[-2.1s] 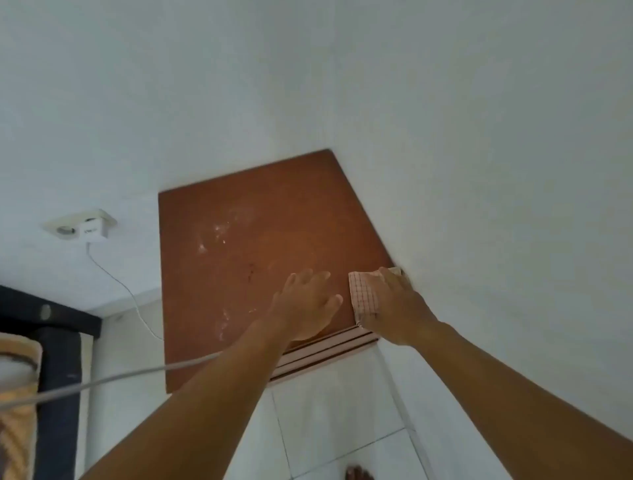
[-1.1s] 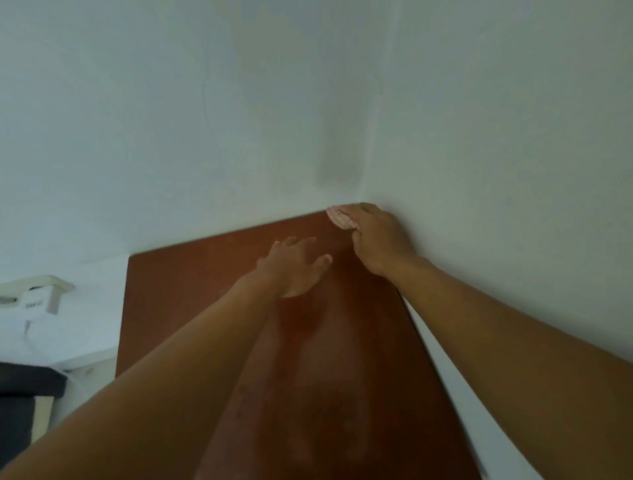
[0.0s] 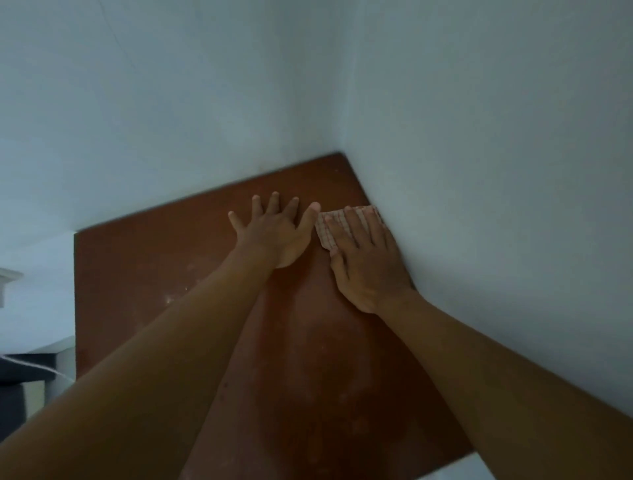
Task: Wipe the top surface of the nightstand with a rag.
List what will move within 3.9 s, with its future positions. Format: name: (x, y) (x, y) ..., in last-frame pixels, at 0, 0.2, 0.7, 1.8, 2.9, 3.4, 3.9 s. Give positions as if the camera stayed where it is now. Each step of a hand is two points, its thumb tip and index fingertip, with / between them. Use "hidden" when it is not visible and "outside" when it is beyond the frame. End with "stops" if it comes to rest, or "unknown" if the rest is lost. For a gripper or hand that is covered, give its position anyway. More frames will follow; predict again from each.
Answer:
checkered rag: (344, 227) (367, 275) (430, 417) (259, 188) (328, 327) outside (336, 396)
left hand: (319, 215)/(300, 201) (339, 281)/(319, 250) (368, 358)/(336, 317) (234, 236)/(234, 217) (274, 289)/(265, 266) (297, 378)/(286, 337) (244, 352)/(237, 315)
right hand: (338, 256)/(338, 223) (363, 309)/(362, 269) (432, 461)/(425, 409) (254, 194)/(257, 180) (292, 355)/(293, 310) outside (358, 422)/(343, 378)

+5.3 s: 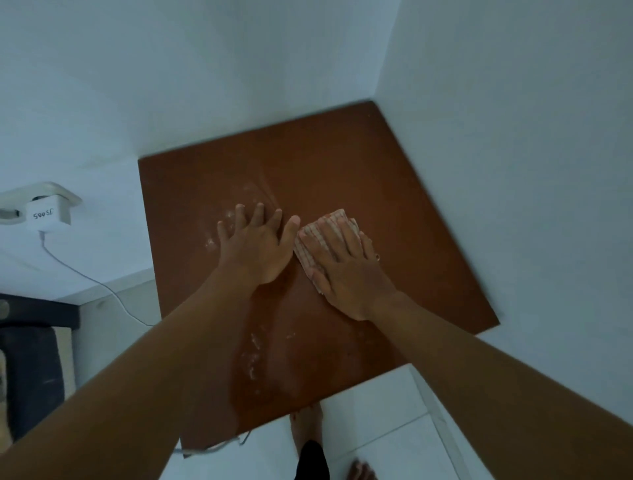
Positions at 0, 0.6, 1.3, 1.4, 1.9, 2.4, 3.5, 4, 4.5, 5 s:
checkered rag: (330, 242) (394, 386) (243, 177) (223, 147) (225, 152) (249, 232) (261, 309) (158, 152) (181, 167) (211, 266)
left hand: (295, 220)/(279, 209) (325, 286)/(306, 262) (202, 213)/(195, 200) (196, 199)/(191, 186) (200, 192)/(194, 172) (201, 192)/(197, 182) (182, 271)/(173, 247) (155, 193)/(153, 177) (154, 200)/(151, 179) (165, 243)/(153, 227)
right hand: (314, 266)/(307, 229) (429, 421)/(383, 389) (263, 189)/(244, 165) (245, 165)/(227, 141) (218, 159)/(219, 135) (242, 245)/(246, 212) (273, 314)/(260, 283) (168, 159)/(164, 149) (173, 184)/(169, 161) (208, 290)/(195, 256)

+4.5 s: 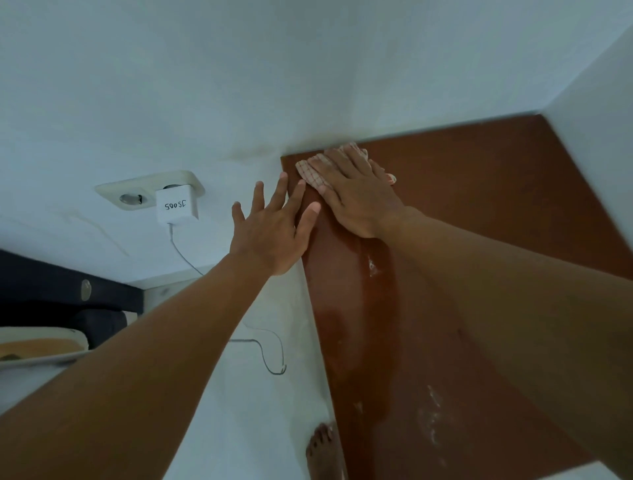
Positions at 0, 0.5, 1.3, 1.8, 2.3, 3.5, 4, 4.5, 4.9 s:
checkered rag: (334, 170) (386, 297) outside (356, 295) (292, 178) (310, 179) (322, 186) (347, 277) (370, 384)
left hand: (313, 207)/(300, 180) (341, 265)/(306, 238) (371, 453)/(314, 382) (314, 329)/(281, 287) (271, 188)/(256, 170) (317, 175)/(291, 150) (333, 184)/(311, 158) (368, 272)/(336, 238) (392, 385)/(362, 341)
right hand: (326, 189)/(318, 161) (385, 328)/(362, 282) outside (390, 303)/(358, 268) (311, 167)/(304, 147) (381, 178)/(372, 154) (379, 179)/(371, 155) (406, 256)/(390, 226) (449, 367)/(432, 323)

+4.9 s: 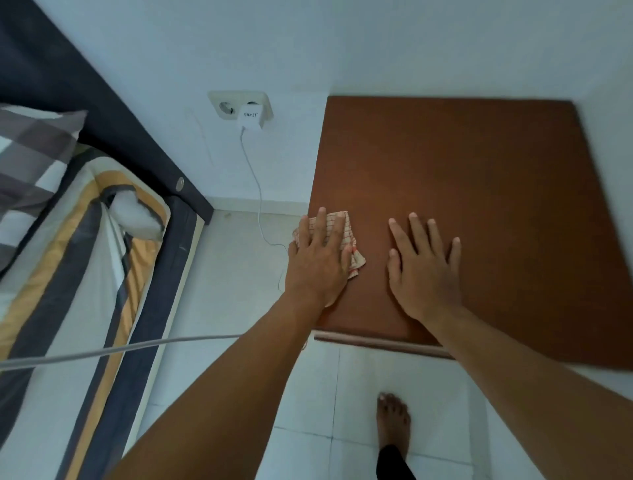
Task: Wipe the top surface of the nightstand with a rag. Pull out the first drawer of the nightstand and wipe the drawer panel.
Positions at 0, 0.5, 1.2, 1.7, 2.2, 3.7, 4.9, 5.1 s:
checkered rag: (333, 242) (292, 430) (450, 354) outside outside outside (380, 413) (319, 362)
wooden drawer with lock: (439, 340) (439, 340) (439, 340) (439, 340) (439, 340) (450, 354) (459, 368) (455, 365)
left hand: (347, 244)/(338, 215) (286, 432)/(300, 408) (454, 376)/(431, 324) (345, 394)/(329, 353) (342, 377)/(333, 322) (348, 365)/(334, 315) (295, 391)/(296, 338) (291, 378)/(295, 335)
right hand: (395, 250)/(396, 221) (387, 268)/(393, 234) (457, 317)/(438, 316) (477, 413)/(489, 370) (448, 396)/(468, 346) (432, 399)/(468, 342) (390, 379)/(381, 337) (331, 362)/(328, 342)

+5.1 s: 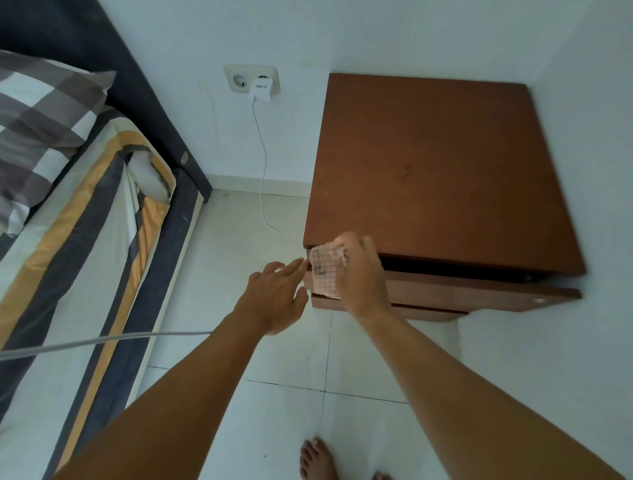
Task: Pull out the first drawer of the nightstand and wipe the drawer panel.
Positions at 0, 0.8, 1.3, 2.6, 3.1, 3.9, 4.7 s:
checkered rag: (328, 269) (386, 280) (432, 285) (444, 271) (432, 283) (550, 299) (380, 288)
wooden drawer with lock: (435, 291) (440, 292) (430, 293) (436, 296) (437, 294) (423, 300) (427, 307)
left hand: (305, 284)/(306, 256) (344, 283)/(324, 254) (381, 291)/(362, 259) (348, 296)/(330, 263) (348, 304)/(329, 264) (349, 310)/(331, 264) (352, 318)/(331, 273)
right hand: (338, 270)/(336, 253) (404, 292)/(404, 266) (454, 295)/(443, 266) (452, 286)/(444, 258) (450, 298)/(433, 269) (569, 322)/(572, 306) (368, 297)/(378, 269)

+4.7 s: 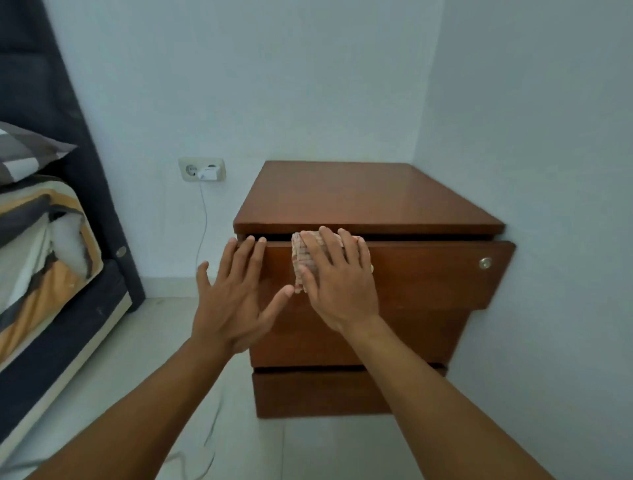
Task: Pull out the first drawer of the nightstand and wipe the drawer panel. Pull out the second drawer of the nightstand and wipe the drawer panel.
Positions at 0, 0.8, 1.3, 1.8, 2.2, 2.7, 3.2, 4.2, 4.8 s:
checkered rag: (318, 259) (475, 249) (323, 264) (452, 264) (461, 245) (375, 288) (472, 283) (387, 327) (367, 344)
left hand: (288, 284)/(261, 242) (293, 286)/(260, 237) (291, 286)/(261, 238) (296, 287)/(262, 240) (299, 290)/(265, 241) (300, 292)/(264, 242) (303, 291)/(265, 242) (314, 314)/(288, 275) (286, 340)/(263, 310)
right hand: (306, 268)/(313, 238) (486, 249)/(484, 243) (300, 276)/(307, 239) (424, 272)/(449, 239) (466, 267)/(479, 233) (357, 306)/(367, 272) (464, 305)/(478, 273) (371, 316)/(385, 277) (359, 335)/(370, 302)

